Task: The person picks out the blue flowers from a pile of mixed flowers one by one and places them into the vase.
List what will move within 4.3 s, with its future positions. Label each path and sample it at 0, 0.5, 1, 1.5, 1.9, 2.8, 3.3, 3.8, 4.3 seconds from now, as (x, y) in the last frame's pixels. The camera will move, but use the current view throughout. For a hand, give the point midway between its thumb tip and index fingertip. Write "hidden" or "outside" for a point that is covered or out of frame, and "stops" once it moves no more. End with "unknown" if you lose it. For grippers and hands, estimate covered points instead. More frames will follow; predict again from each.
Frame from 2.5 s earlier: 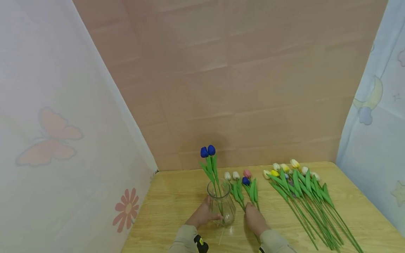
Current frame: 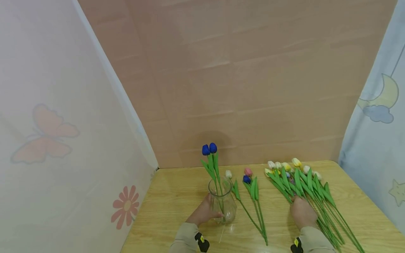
white tulip: (240, 200) (240, 200) (240, 200) (240, 200) (240, 200) (265, 167) (288, 178) (294, 189) (294, 190)
right hand: (299, 206) (292, 199) (255, 201) (253, 209) (250, 213) (274, 182) (297, 185) (302, 197) (305, 202)

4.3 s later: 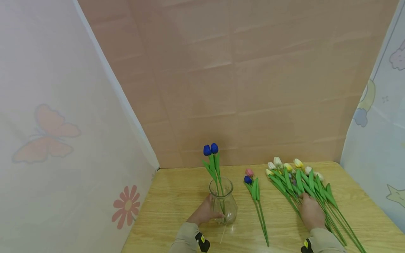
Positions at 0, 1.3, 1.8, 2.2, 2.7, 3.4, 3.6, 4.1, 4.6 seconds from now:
pink tulip: (259, 199) (259, 199) (261, 200) (269, 187) (285, 165) (299, 184) (302, 188) stops
right hand: (306, 203) (266, 213) (272, 213) (276, 199) (291, 176) (307, 193) (310, 198) (306, 198) (268, 202)

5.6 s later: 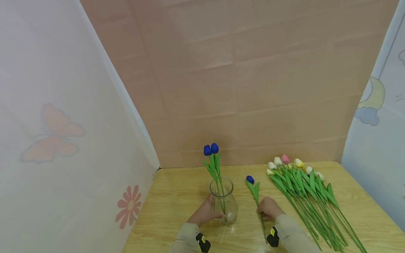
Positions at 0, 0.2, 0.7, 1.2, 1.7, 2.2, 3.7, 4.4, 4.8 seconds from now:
blue tulip with pale stamens: (257, 201) (257, 197) (255, 181) (254, 189) (253, 190) (249, 190) (209, 170) (219, 184) (221, 187)
left hand: (225, 204) (225, 204) (225, 203) (222, 199) (213, 170) (250, 189) (213, 166) (223, 185) (224, 187)
right hand: (264, 214) (263, 208) (259, 191) (257, 199) (257, 200) (253, 200) (264, 215) stops

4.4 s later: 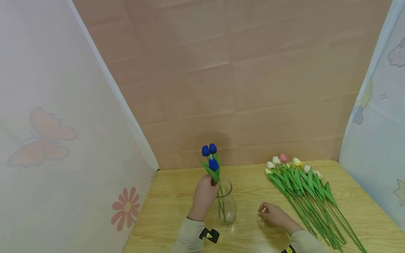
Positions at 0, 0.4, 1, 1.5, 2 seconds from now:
blue tulip with pale stamens: (218, 185) (220, 188) (225, 193) stops
left hand: (222, 185) (223, 188) (216, 177) (212, 190) unknown

